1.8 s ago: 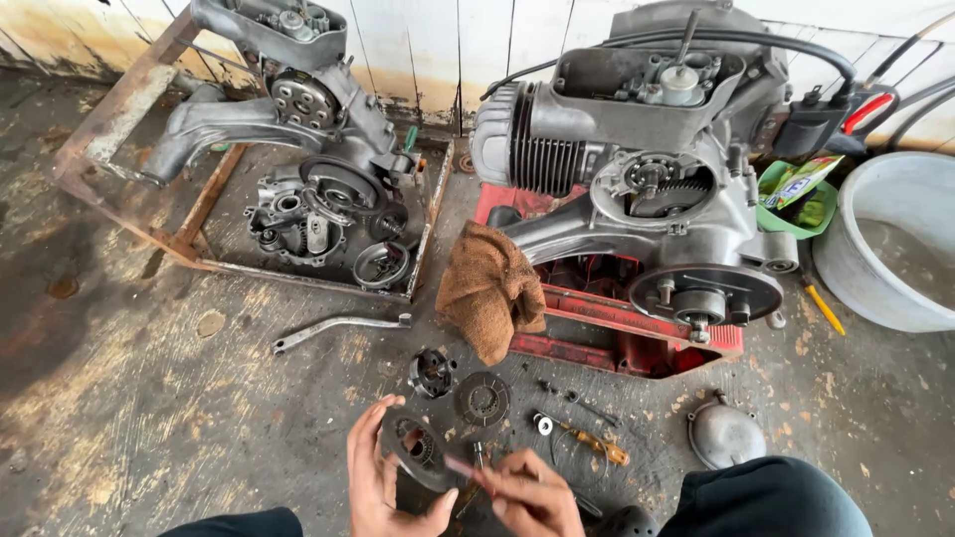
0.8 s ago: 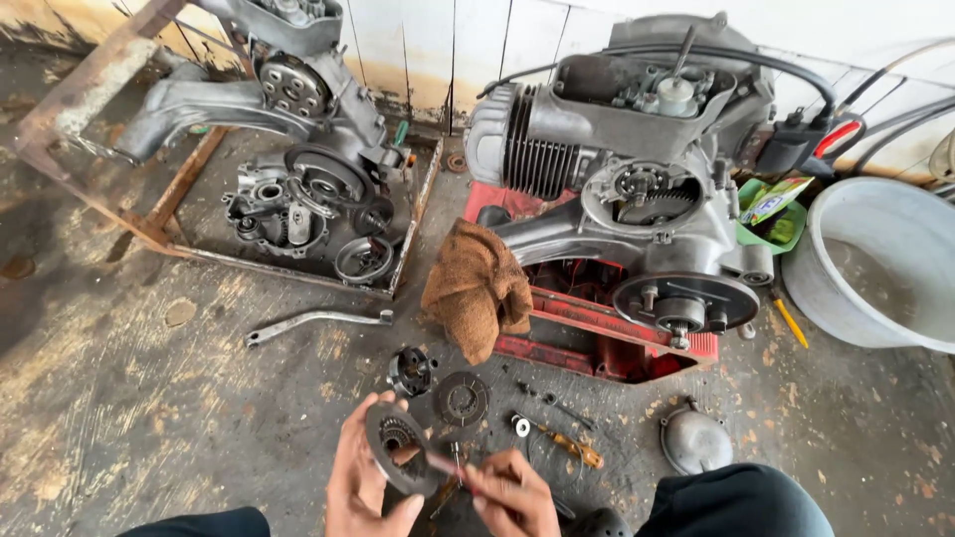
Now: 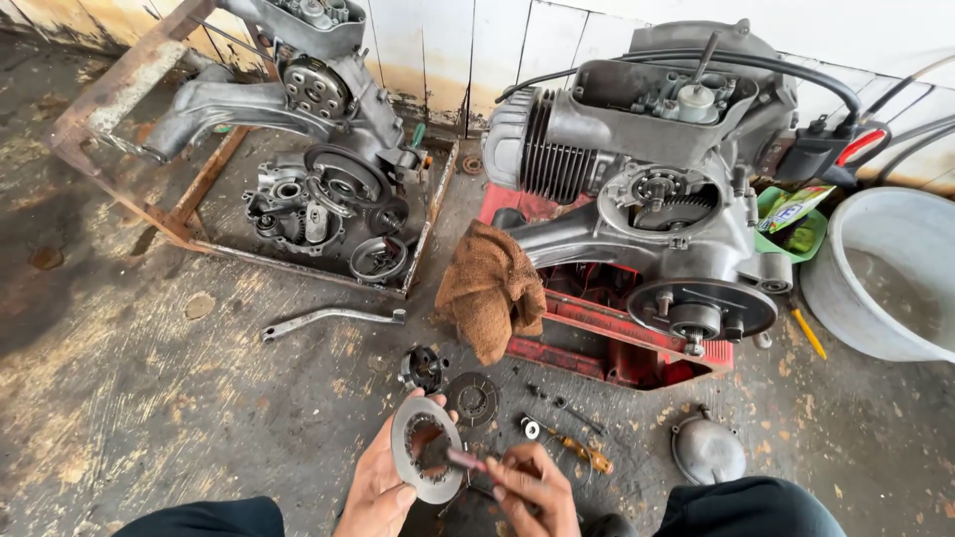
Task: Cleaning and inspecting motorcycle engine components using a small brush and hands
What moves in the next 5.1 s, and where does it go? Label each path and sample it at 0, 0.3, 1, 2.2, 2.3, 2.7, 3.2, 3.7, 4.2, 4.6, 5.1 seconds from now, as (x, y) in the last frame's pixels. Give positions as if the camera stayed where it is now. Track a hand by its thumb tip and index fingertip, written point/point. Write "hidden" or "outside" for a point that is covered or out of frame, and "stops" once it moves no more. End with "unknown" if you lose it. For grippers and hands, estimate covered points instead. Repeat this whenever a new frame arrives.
small red-handled brush: (477, 464) (494, 445) (497, 439) (465, 473) (483, 450) (470, 479) (479, 462) (481, 455) (505, 442) (478, 506) (507, 452)
smooth steel clutch plate with inner teeth: (427, 449) (434, 461) (437, 472) (432, 445) (434, 446) (413, 447) (408, 433) (405, 434) (422, 449) (429, 454) (432, 464)
left hand: (417, 491)/(421, 396) (411, 491)/(439, 407) (399, 486)/(443, 423) (453, 490)/(427, 402) (447, 491)/(419, 400) (441, 484)/(382, 400) (415, 470)/(379, 391) (412, 474)/(374, 389) (410, 483)/(415, 392) (395, 475)/(436, 400) (390, 464)/(445, 411)
right hand: (497, 492)/(483, 465) (511, 473)/(497, 448) (515, 470)/(500, 442) (484, 505)/(470, 478) (495, 486)/(484, 460) (489, 508)/(476, 483) (497, 494)/(485, 469) (491, 481)/(480, 459) (520, 477)/(505, 449) (498, 511)/(488, 494) (530, 477)/(524, 458)

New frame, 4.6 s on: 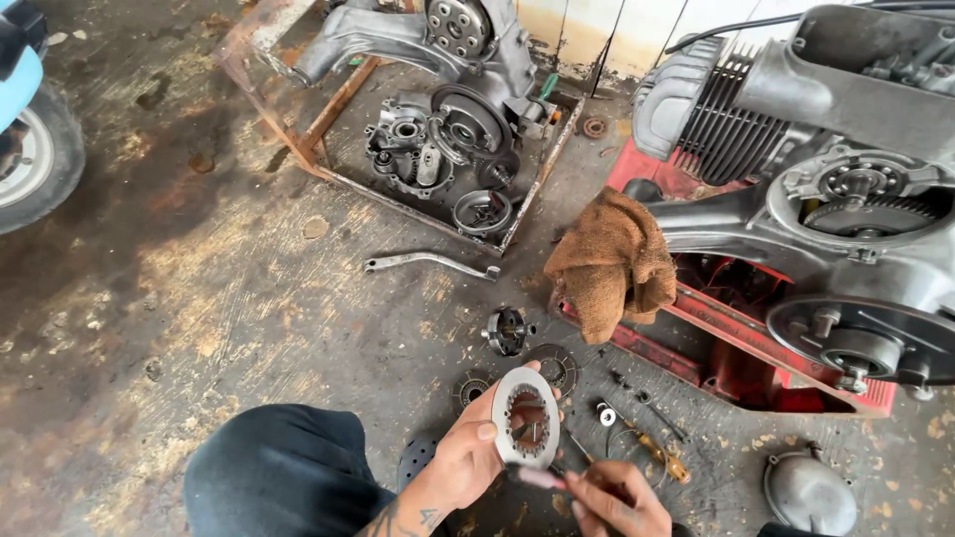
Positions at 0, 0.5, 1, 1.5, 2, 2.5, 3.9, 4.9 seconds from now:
small red-handled brush: (557, 482) (593, 437) (568, 445) (560, 461) (543, 463) (545, 477) (646, 466) (639, 454)
smooth steel clutch plate with inner teeth: (525, 421) (525, 431) (534, 452) (536, 459) (534, 451) (501, 417) (480, 396) (481, 397)
left hand: (493, 433)/(538, 368) (486, 420)/(544, 382) (502, 433)/(562, 430) (501, 462)/(562, 418) (500, 462)/(553, 398) (500, 464)/(503, 358) (488, 417)/(476, 373) (492, 421)/(485, 375)
right hand: (575, 492)/(570, 473) (613, 469)/(611, 448) (579, 480)/(574, 452) (571, 489)/(566, 469) (558, 490)/(553, 465) (558, 511)/(555, 485) (654, 499)/(649, 477) (647, 482)/(642, 460)

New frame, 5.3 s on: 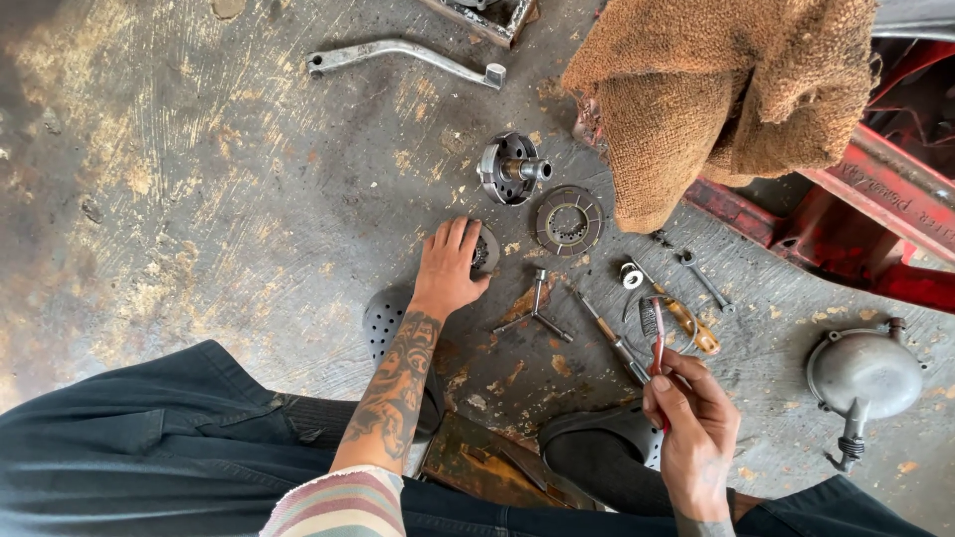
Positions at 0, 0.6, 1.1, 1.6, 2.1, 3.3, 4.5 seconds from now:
small red-handled brush: (658, 351) (657, 351) (655, 352) (654, 351) (652, 348) (686, 342) (761, 397)
segmented clutch friction plate: (567, 221) (567, 221) (567, 221) (567, 221) (567, 221) (570, 226) outside
left hand: (484, 274)/(476, 222) (474, 279)/(484, 224) (481, 277)/(467, 219) (479, 276)/(468, 219) (478, 275)/(467, 220) (576, 260)/(572, 195) outside/(834, 448)
right hand: (660, 385)/(660, 356) (661, 386)/(660, 360) (658, 388)/(658, 358) (656, 385)/(656, 357) (656, 383)/(655, 357) (688, 380)/(686, 352) (741, 447)/(767, 406)

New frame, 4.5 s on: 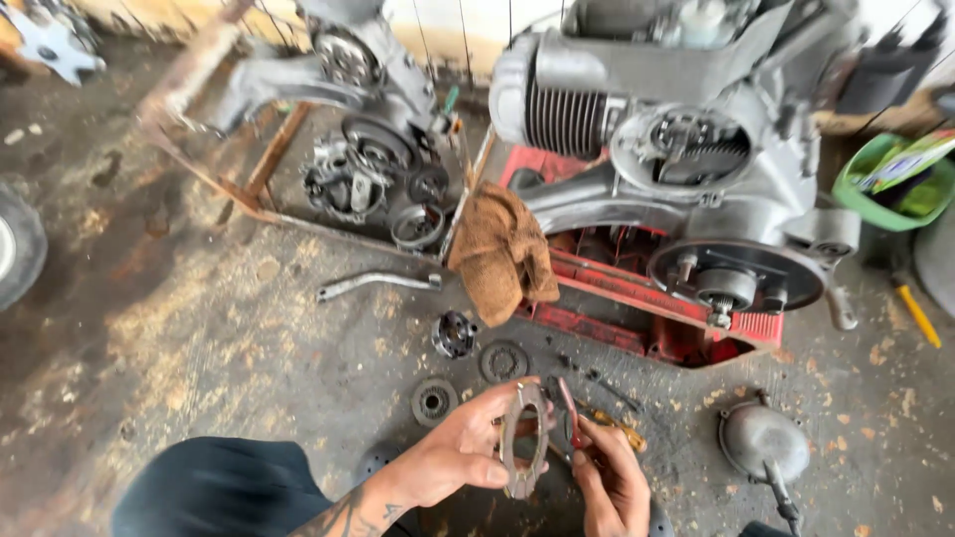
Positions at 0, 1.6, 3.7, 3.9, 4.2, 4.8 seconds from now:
small red-handled brush: (573, 421) hidden hidden hidden hidden (499, 400)
segmented clutch friction plate: (524, 439) (422, 386) (398, 378) (397, 381) stops
left hand: (498, 478)/(543, 386) (433, 418)/(423, 340) (413, 410)/(387, 340) (407, 407)/(394, 344) (410, 411)/(385, 338) (409, 410)/(373, 339)

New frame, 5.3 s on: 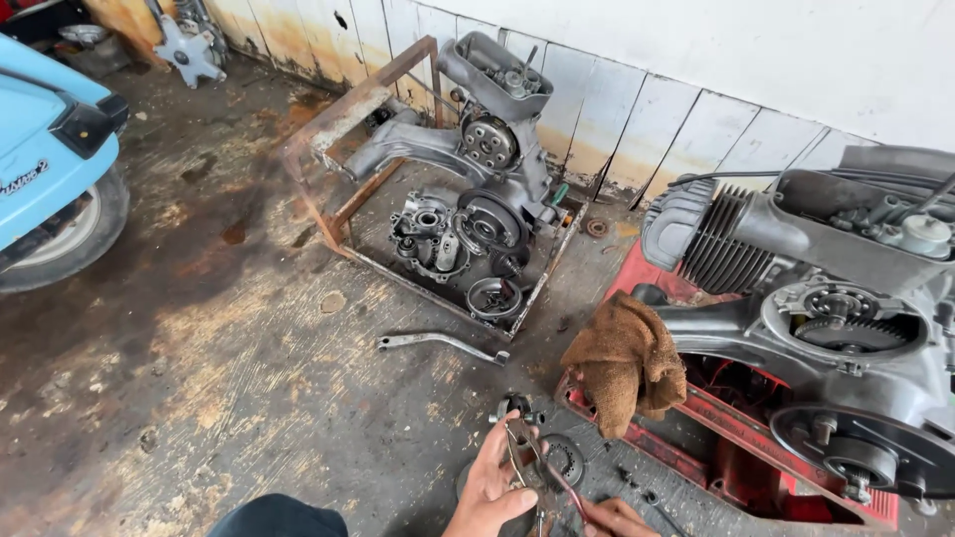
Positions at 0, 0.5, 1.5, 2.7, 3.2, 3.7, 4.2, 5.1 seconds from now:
small red-handled brush: (566, 488) (573, 486) (568, 499) (578, 509) (588, 506) (579, 519) (584, 526) (579, 505)
segmented clutch friction plate: (524, 467) (531, 469) (516, 463) (529, 472) (538, 486) (538, 498) (531, 507) (557, 518)
left hand: (529, 496)/(517, 417) (522, 499)/(528, 418) (514, 492)/(505, 412) (508, 493)/(532, 422) (507, 487)/(549, 443) (505, 479)/(563, 479) (503, 472)/(562, 495) (530, 515)/(574, 488)
right hand: (578, 519)/(581, 516) (589, 521)/(583, 506) (575, 531)/(570, 510) (590, 535)/(586, 514) (607, 532)/(600, 510) (609, 528)/(603, 512) (610, 530)/(604, 516) (597, 523)/(589, 504)

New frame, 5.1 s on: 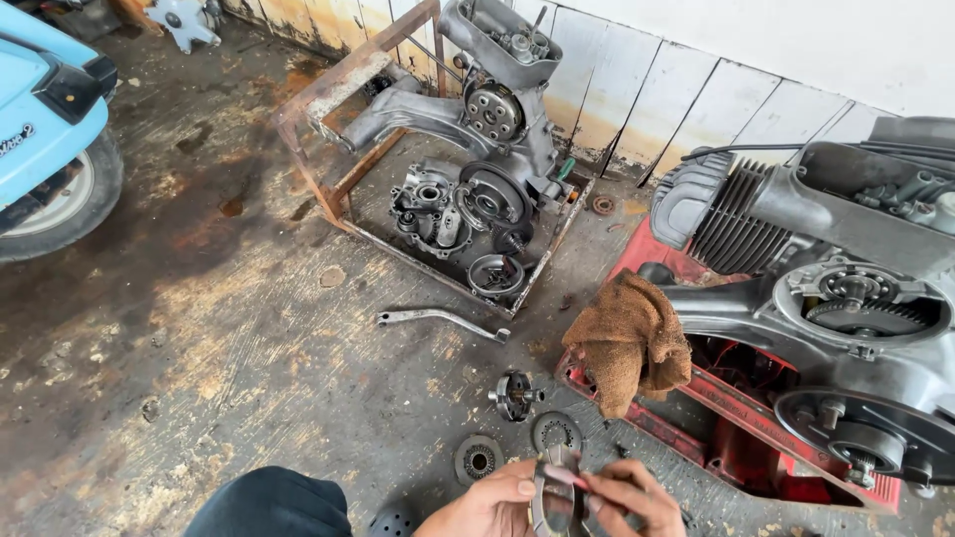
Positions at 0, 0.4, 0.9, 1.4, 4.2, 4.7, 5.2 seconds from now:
small red-handled brush: (579, 482) (556, 479) (558, 485) (560, 490) hidden hidden (559, 495)
segmented clutch friction plate: (557, 495) (530, 446) (511, 436) (528, 450) (527, 452) (523, 460) (514, 456)
left hand: (530, 492)/(575, 466) (545, 482)/(526, 395) (536, 476)/(496, 387) (549, 498)/(516, 404) (554, 495)/(507, 407) (548, 509)/(504, 411) (512, 491)/(499, 406)
right hand: (597, 499)/(589, 480) (574, 514)/(567, 495) unknown

